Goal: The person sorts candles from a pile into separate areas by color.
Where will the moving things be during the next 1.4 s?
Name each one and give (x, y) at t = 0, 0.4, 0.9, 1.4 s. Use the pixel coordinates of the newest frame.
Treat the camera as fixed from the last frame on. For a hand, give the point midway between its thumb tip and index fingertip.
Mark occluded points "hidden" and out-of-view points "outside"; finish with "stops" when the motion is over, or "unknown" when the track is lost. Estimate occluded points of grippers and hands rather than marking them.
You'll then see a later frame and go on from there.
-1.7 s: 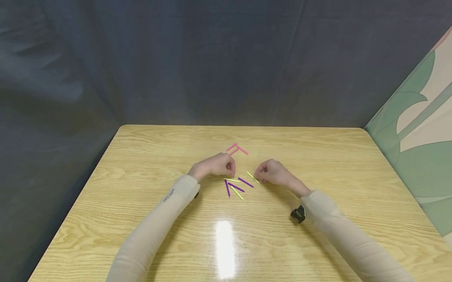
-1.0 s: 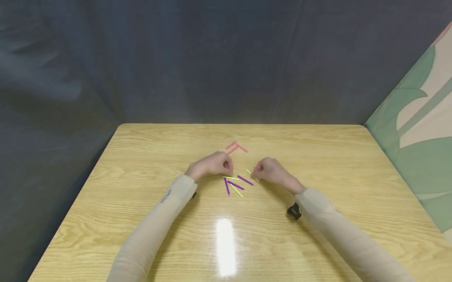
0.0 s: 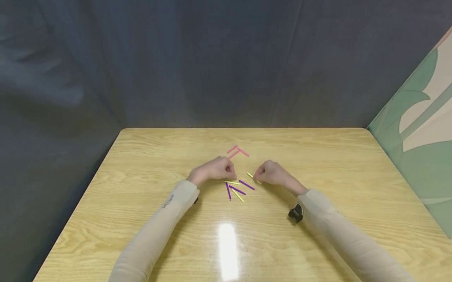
yellow candle: (254, 179) (254, 176) (258, 172) (261, 169)
right hand: (262, 181) (262, 178) (264, 172) (267, 170)

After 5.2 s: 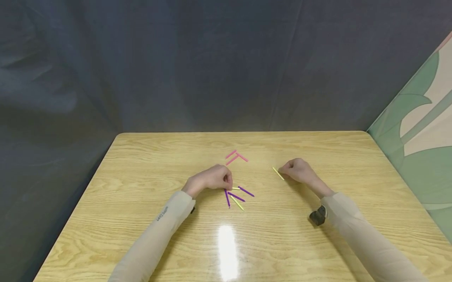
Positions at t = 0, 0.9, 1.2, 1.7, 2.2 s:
yellow candle: (233, 188) (233, 187) (233, 186) (235, 185) (239, 181)
left hand: (236, 187) (237, 187) (237, 187) (240, 185) (244, 181)

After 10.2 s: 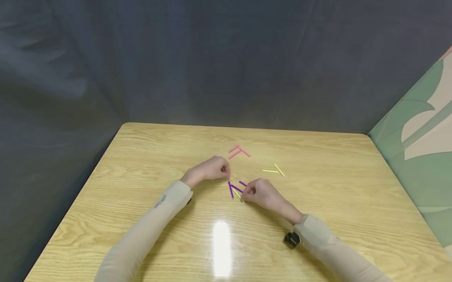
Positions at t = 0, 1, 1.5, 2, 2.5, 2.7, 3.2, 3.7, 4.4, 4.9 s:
yellow candle: (237, 195) (237, 194) (239, 196) (241, 190) (250, 183) (251, 182) (264, 175) (279, 168) (284, 167) (283, 168)
right hand: (248, 199) (248, 199) (248, 199) (251, 196) (261, 188) (262, 186) (274, 180) (289, 174) stops

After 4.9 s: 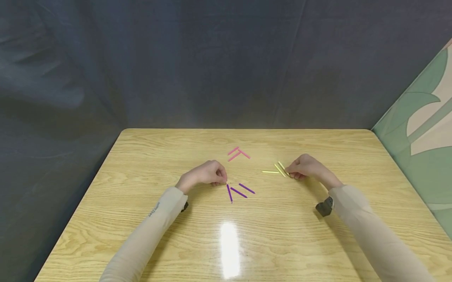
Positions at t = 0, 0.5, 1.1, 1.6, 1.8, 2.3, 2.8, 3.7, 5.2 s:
purple candle: (230, 193) (230, 193) (230, 193) (230, 193) (230, 193) (230, 193) (230, 193) (232, 193) (228, 176)

